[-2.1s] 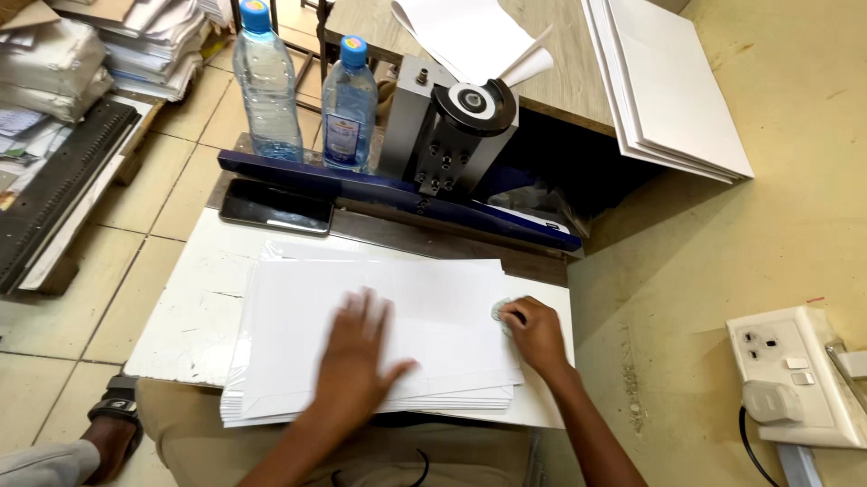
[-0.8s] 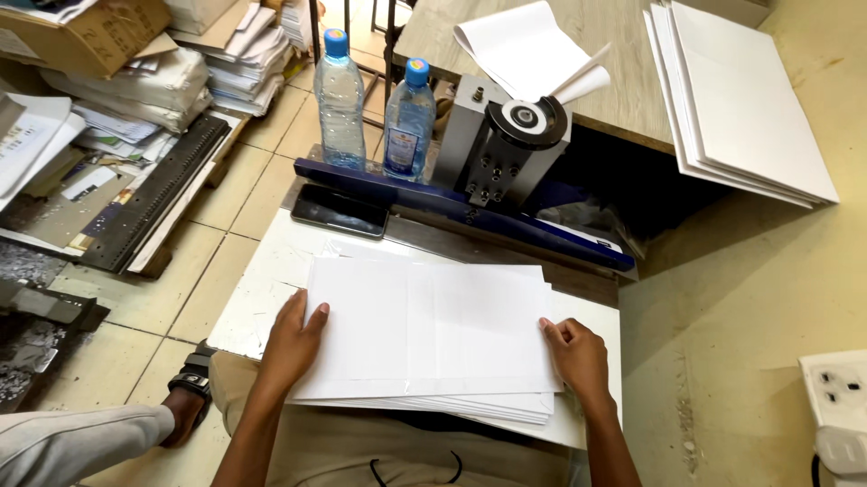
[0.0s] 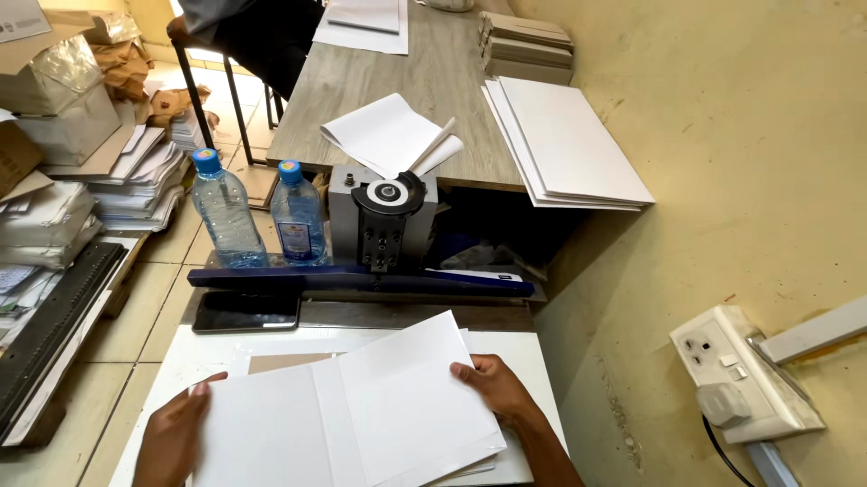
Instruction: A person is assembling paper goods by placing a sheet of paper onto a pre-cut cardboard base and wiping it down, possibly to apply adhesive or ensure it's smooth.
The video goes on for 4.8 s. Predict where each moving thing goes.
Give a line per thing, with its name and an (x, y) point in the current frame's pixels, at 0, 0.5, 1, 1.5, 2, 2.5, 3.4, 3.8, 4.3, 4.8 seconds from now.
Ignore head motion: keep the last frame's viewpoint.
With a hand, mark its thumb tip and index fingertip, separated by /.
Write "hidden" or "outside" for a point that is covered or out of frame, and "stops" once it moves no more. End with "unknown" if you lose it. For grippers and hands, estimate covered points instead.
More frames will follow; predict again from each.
white lined book cover: (345, 413) (385, 296) (579, 139) stops
white paper sheet: (390, 138) (390, 138) (390, 138) (404, 122) (418, 66) (467, 150) outside (365, 463) (368, 398) (368, 396)
left hand: (202, 382)/(227, 378) (101, 263)/(210, 229) (392, 130)/(388, 129) (424, 164)/(419, 163) (401, 63)/(402, 67) (444, 115)/(436, 133) outside (149, 483)/outside (245, 360)/(214, 350) (236, 367)/(232, 346)
right hand: (450, 365)/(452, 383) (575, 279)/(566, 287) (625, 174)/(602, 196) (554, 186)/(546, 215) (541, 192)/(534, 206) (483, 165)/(477, 162) (468, 423)/(461, 423) (525, 374)/(522, 387) (465, 338)/(469, 351) (473, 341)/(471, 344)

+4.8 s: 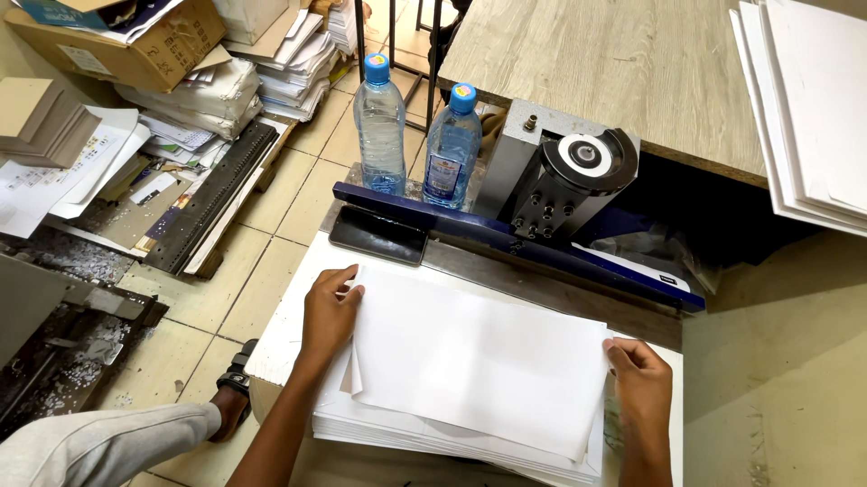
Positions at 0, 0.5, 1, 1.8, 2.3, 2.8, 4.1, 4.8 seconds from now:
white book cover with cardboard panels: (461, 376) (461, 376) (461, 376) (461, 376) (461, 376) (461, 376) (461, 376) (450, 392)
white paper sheet: (477, 361) (474, 372) (480, 380) (471, 401) (454, 409) (458, 412) (459, 377) (451, 383)
left hand: (359, 288)/(357, 266) (360, 316)/(350, 289) (359, 299)/(354, 284) (346, 324)/(352, 316) (328, 333)/(331, 316) (331, 344)/(331, 311) (408, 316)/(389, 279) (492, 403)/(480, 344)
right hand: (609, 343)/(604, 344) (604, 350)/(597, 348) (618, 358)/(616, 359) (630, 367)/(630, 391) (620, 372)/(640, 405) (616, 362)/(635, 391) (573, 344)/(589, 355) (612, 442)/(612, 423)

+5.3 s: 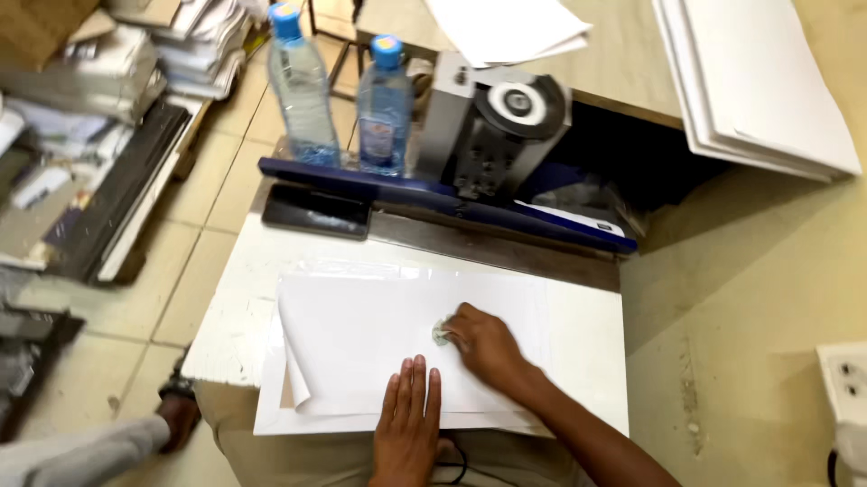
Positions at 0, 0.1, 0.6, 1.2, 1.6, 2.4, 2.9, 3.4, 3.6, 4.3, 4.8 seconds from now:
pale green wiping cloth: (443, 331) (404, 312) (514, 415) (567, 391) (481, 403) (235, 328) (191, 349) (216, 337) (226, 331) (291, 424) (307, 447)
white book cover with cardboard panels: (406, 352) (403, 355) (391, 353) (400, 361) (402, 355) (403, 356) (406, 351) (394, 346) (399, 351) (382, 360) (384, 362)
left hand: (449, 446)/(436, 371) (453, 434)/(435, 371) (460, 436)/(448, 384) (453, 430)/(449, 391) (453, 433)/(441, 411) (430, 436)/(395, 391) (431, 435)/(396, 388) (426, 433)/(394, 395) (431, 435)/(395, 386) (359, 435)/(298, 390) (341, 433)/(284, 382)
right hand: (448, 332)/(443, 333) (435, 310)/(427, 318) (530, 406)/(530, 416) (577, 367)/(577, 353) (496, 425)/(488, 411) (297, 306)/(289, 304) (317, 319)/(285, 323) (307, 352)/(275, 360) (315, 316)/(294, 317) (394, 380)/(379, 379) (397, 433)/(384, 423)

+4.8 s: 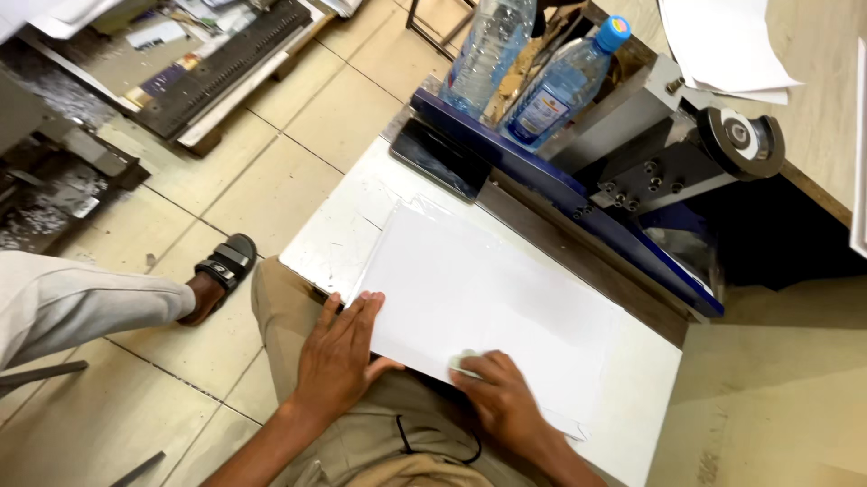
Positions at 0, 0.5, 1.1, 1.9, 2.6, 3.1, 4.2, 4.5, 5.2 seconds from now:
pale green wiping cloth: (466, 364) (480, 270) (485, 248) (484, 308) (482, 357) (482, 352) (536, 272) (527, 300) hidden
white book cover with cardboard panels: (481, 318) (476, 312) (469, 311) (477, 307) (475, 304) (474, 301) (475, 302) (475, 300) (475, 313)
left hand: (402, 366)/(378, 299) (430, 380)/(437, 315) (437, 382)/(438, 317) (436, 376)/(437, 312) stops
right hand: (459, 388)/(450, 373) (478, 276)/(486, 289) (492, 253)/(493, 263) (453, 358)/(460, 369) (480, 367)/(484, 369) (479, 363)/(490, 379) (538, 273)/(543, 285) (529, 301)/(537, 321) (560, 392)/(550, 406)

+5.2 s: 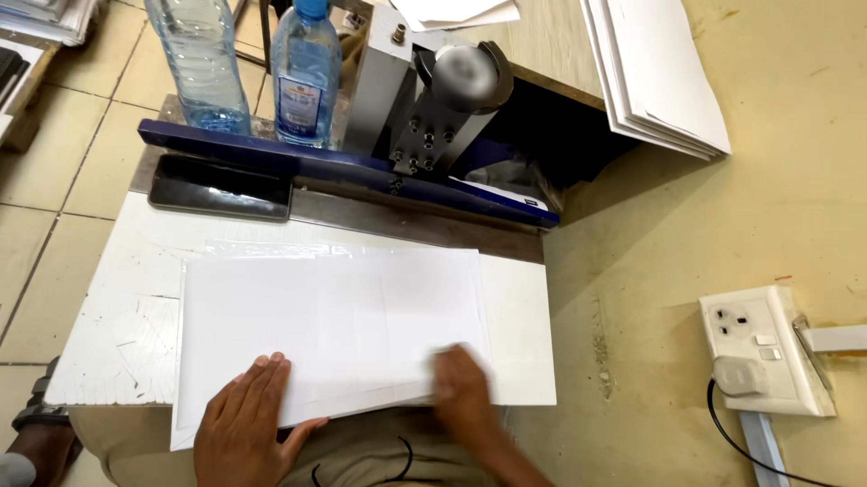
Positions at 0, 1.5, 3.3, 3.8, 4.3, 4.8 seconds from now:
white book cover with cardboard panels: (332, 338) (347, 345) (398, 282) outside (678, 58) (678, 58)
white paper sheet: (335, 334) (348, 342) (397, 281) outside (677, 58) (677, 58)
white paper sheet: (454, 12) (454, 12) (454, 12) outside outside (205, 307)
left hand: (324, 420)/(284, 364) (199, 434)/(173, 396) unknown
right hand: (449, 369)/(444, 387) (177, 379)/(191, 391) (575, 315)/(557, 307) (739, 70)/(747, 38) (621, 171)/(619, 139) (355, 244)/(357, 240)

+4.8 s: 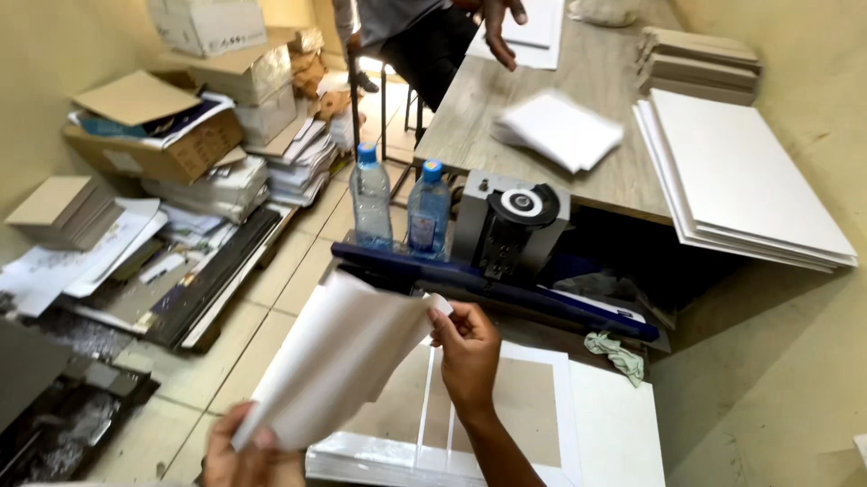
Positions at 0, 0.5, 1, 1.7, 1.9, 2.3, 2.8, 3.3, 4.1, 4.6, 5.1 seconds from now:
pale green wiping cloth: (615, 356) (615, 356) (615, 356) (615, 356) (615, 356) (615, 356) (615, 356) (615, 356) (615, 356) (615, 356) (573, 376)
white paper sheet: (339, 358) (441, 418) (467, 455) (456, 403) (455, 403) (460, 425) (437, 446) (455, 452) (454, 422) (429, 433) (433, 429)
left hand: (261, 429)/(252, 413) (421, 419)/(418, 381) (315, 443)/(320, 446) (355, 330)/(358, 328) (353, 329)/(354, 325) (336, 352)/(329, 331) (312, 383)/(310, 381) (313, 395)/(305, 392) (396, 369)/(364, 329) outside/(494, 424) outside/(492, 423)
right hand: (435, 313)/(437, 311) (440, 434)/(437, 421) (603, 434)/(602, 438) (561, 368)/(562, 369) (561, 367)/(562, 369) (589, 384)/(599, 376) (589, 401)/(590, 415) (599, 400)/(602, 422) (557, 379)/(570, 376) outside/(601, 477) (577, 378)/(577, 382)

